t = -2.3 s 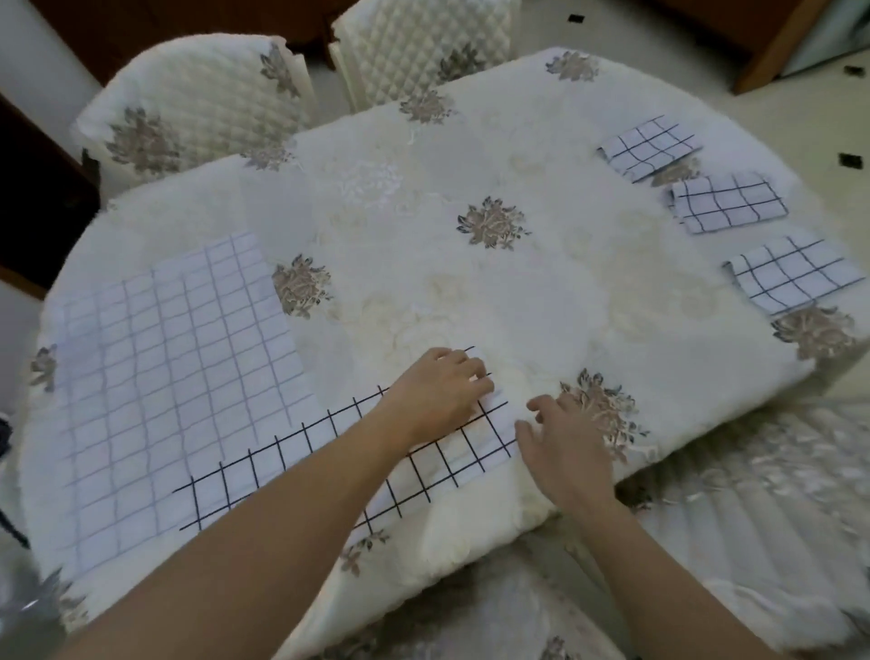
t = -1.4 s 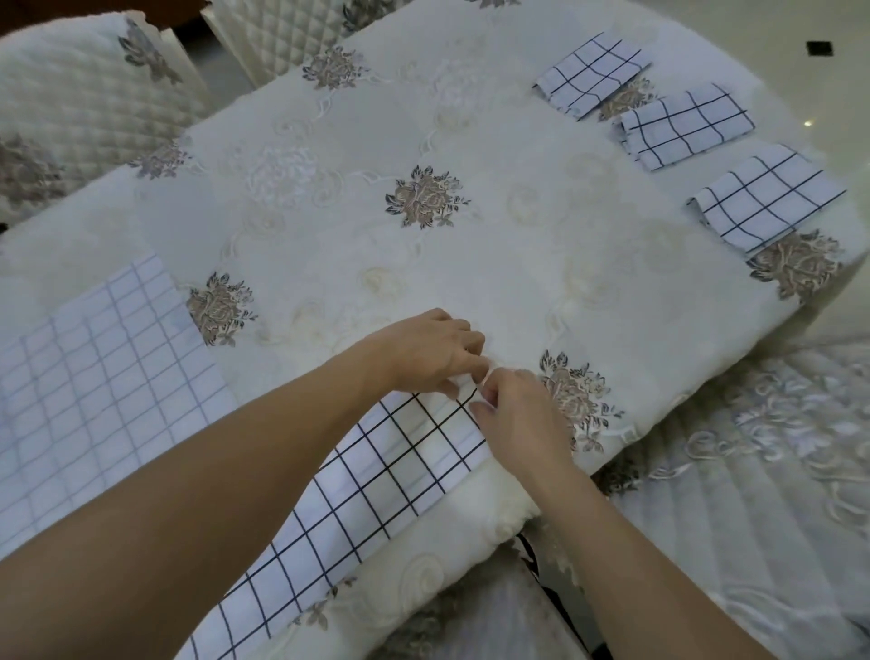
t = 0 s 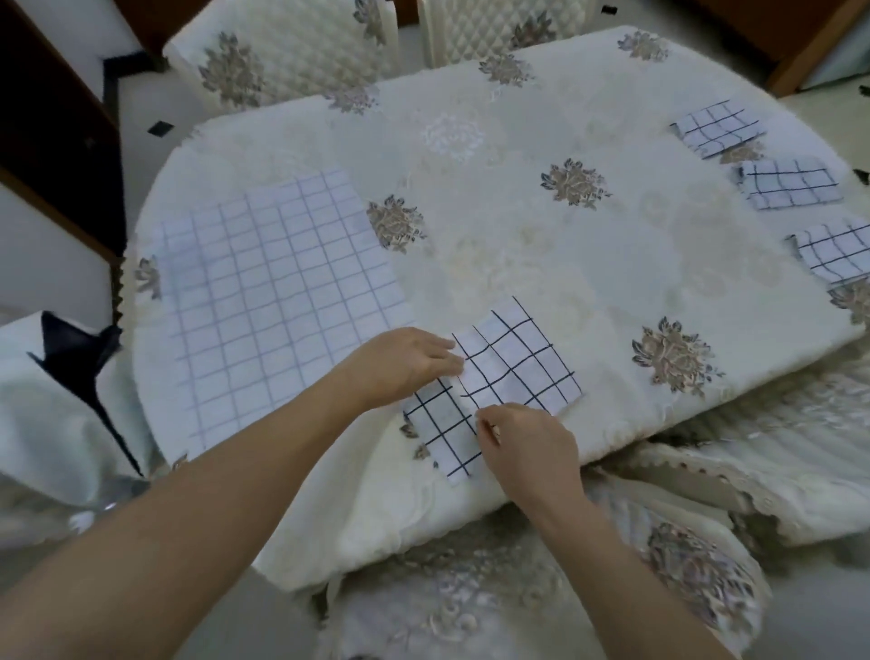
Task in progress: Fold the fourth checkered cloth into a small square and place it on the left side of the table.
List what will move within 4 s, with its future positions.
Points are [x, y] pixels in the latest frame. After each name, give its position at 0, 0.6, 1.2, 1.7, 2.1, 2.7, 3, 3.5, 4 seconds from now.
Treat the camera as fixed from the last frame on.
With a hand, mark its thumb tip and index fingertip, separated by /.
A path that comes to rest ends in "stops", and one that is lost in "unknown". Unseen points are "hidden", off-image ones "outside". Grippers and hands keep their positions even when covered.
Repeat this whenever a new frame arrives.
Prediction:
white cloth with black checks: [496, 381] [487, 390] [487, 389] [477, 398] [477, 395] [473, 400] [476, 396] stops
left hand: [425, 384]/[458, 368] [404, 414]/[415, 404] [396, 409]/[404, 398] [438, 409]/[421, 376] [482, 384]/[443, 354] [464, 396]/[430, 362] [465, 397]/[430, 361] [463, 395]/[426, 361] [490, 428]/[445, 391]
right hand: [486, 421]/[487, 435] [447, 455]/[448, 453] [441, 462]/[440, 459] [509, 368]/[501, 347] [484, 364]/[486, 322] [485, 371]/[489, 318] [495, 359]/[509, 307] [511, 395]/[518, 336] [514, 396]/[520, 337]

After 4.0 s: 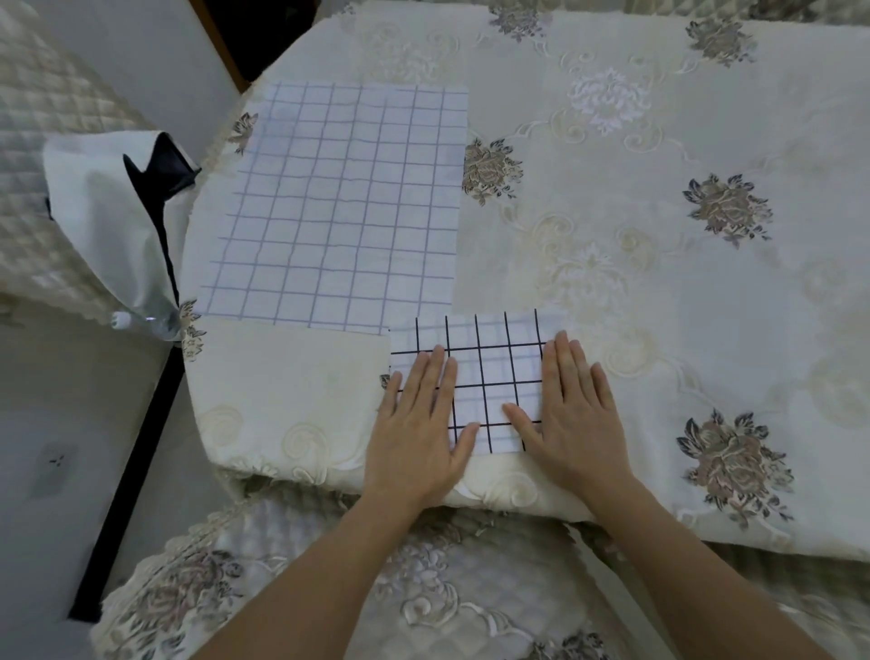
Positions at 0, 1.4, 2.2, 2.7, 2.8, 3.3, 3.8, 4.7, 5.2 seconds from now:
white cloth with black checks: [480, 385] [476, 401] [491, 388] [524, 373] [526, 374] [522, 368] [497, 359] [475, 375] [478, 375]
left hand: [471, 422]/[445, 362] [551, 351]/[578, 358] [576, 356]/[586, 354] [479, 427]/[512, 403] [488, 433]/[521, 406] [496, 453]/[531, 437] [493, 453]/[518, 435] [410, 446]/[433, 408] [414, 427]/[433, 396]
right hand: [513, 404]/[557, 347] [571, 409]/[591, 403] [572, 390]/[581, 397] [609, 377]/[613, 388] [607, 369]/[611, 381] [613, 375]/[607, 390] [540, 375]/[537, 378] [448, 412]/[453, 398] [446, 403]/[462, 389]

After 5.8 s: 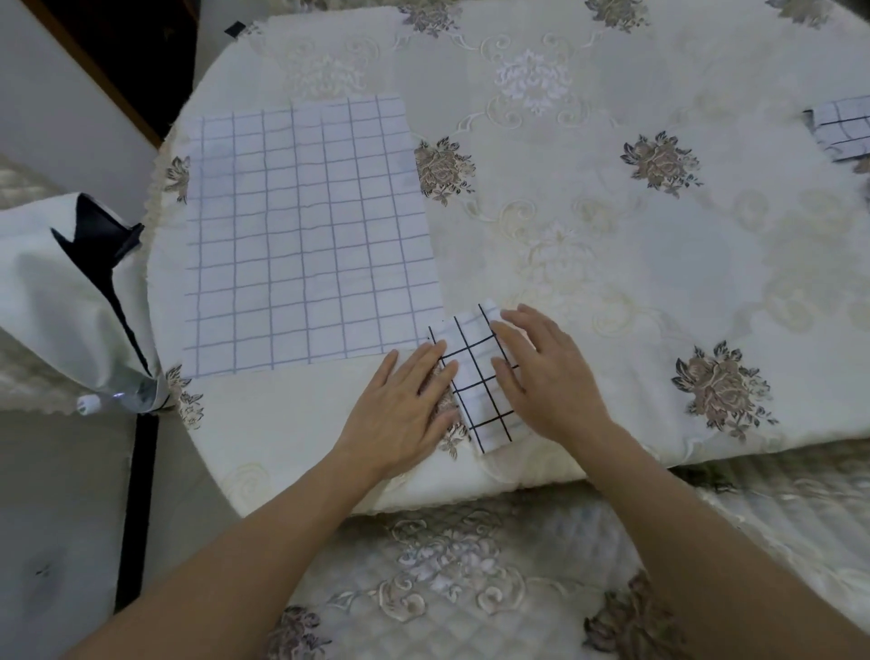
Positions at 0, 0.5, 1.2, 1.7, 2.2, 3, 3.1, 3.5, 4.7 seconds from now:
left hand: [456, 407]/[450, 360] [468, 407]/[449, 367] [482, 370]/[450, 327] [481, 370]/[448, 327] [478, 373]/[449, 329] [479, 396]/[444, 349] [483, 395]/[447, 348] [470, 402]/[449, 350] [489, 393]/[447, 343]
right hand: [500, 357]/[500, 324] [493, 369]/[502, 315] [496, 371]/[503, 315] [499, 358]/[514, 300] [509, 385]/[514, 325] [510, 386]/[515, 326] [510, 385]/[515, 326] [405, 390]/[412, 332] [524, 351]/[542, 327]

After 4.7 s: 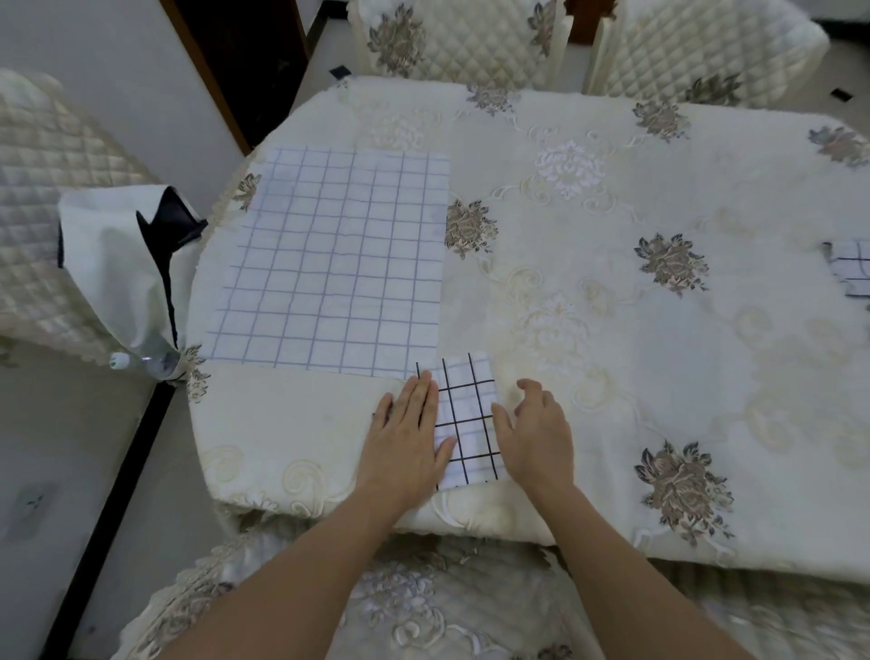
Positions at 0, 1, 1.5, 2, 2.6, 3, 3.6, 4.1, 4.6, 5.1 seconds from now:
white cloth with black checks: [470, 419] [464, 418] [495, 397] [602, 442] outside outside outside outside outside outside
left hand: [454, 435]/[430, 381] [450, 436]/[428, 386] [420, 381]/[456, 405] [549, 390]/[537, 433] outside/[843, 642] outside outside outside outside outside
right hand: [498, 405]/[521, 387] [470, 409]/[480, 412] [521, 387]/[506, 378] [659, 422]/[624, 427] outside outside outside outside outside outside

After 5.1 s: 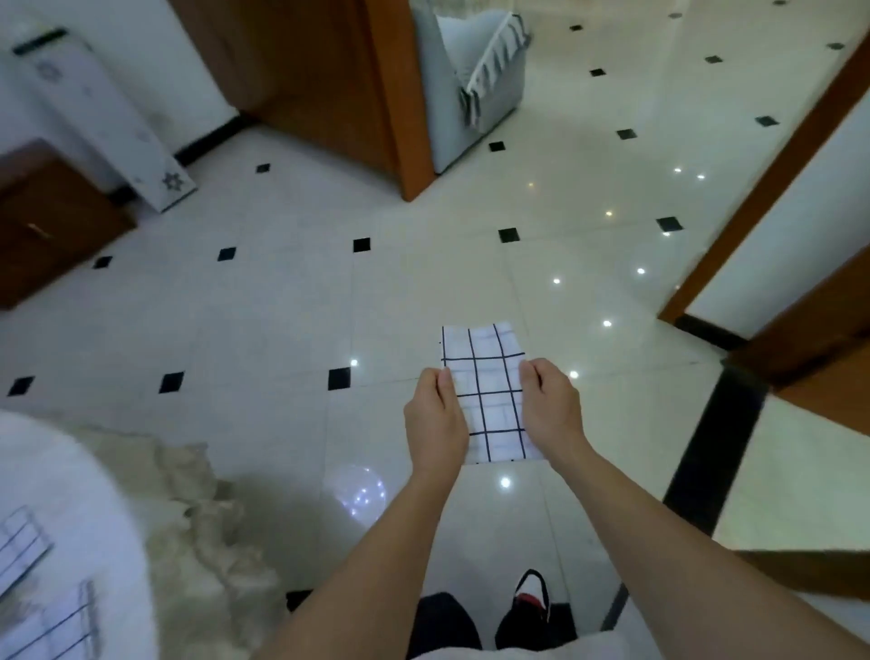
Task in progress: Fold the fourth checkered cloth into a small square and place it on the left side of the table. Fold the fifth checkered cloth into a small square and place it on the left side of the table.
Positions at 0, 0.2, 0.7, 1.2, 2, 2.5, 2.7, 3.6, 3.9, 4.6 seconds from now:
white cloth with black checks: [488, 393] [394, 364] [186, 327] [34, 314] outside outside outside outside outside outside
left hand: [439, 372]/[450, 398] [348, 360]/[365, 381] [157, 339]/[178, 351] [24, 342]/[48, 348] outside outside outside outside outside outside
right hand: [527, 365]/[529, 395] [426, 333]/[428, 357] [225, 301]/[231, 320] [80, 293]/[93, 309] outside outside outside outside outside outside

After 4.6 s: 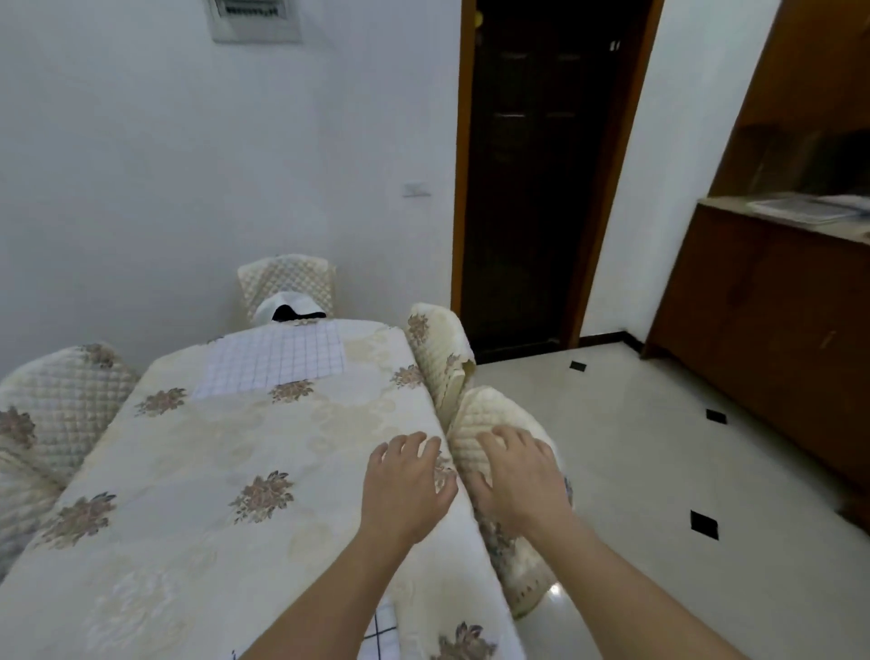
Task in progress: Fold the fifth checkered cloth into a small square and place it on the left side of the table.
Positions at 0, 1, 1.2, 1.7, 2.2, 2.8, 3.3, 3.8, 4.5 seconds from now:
left hand: [450, 480]/[433, 458] [706, 507]/[683, 480] [736, 468]/[711, 448] [696, 401]/[673, 386] [615, 335]/[599, 331] [566, 289]/[554, 286] [523, 262]/[510, 261] [451, 263]/[438, 266] [361, 283]/[347, 287]
right hand: [473, 471]/[480, 447] [740, 526]/[750, 505] [775, 485]/[780, 463] [736, 409]/[731, 394] [637, 336]/[632, 328] [579, 291]/[575, 286] [535, 266]/[528, 263] [465, 265]/[457, 264] [369, 274]/[359, 275]

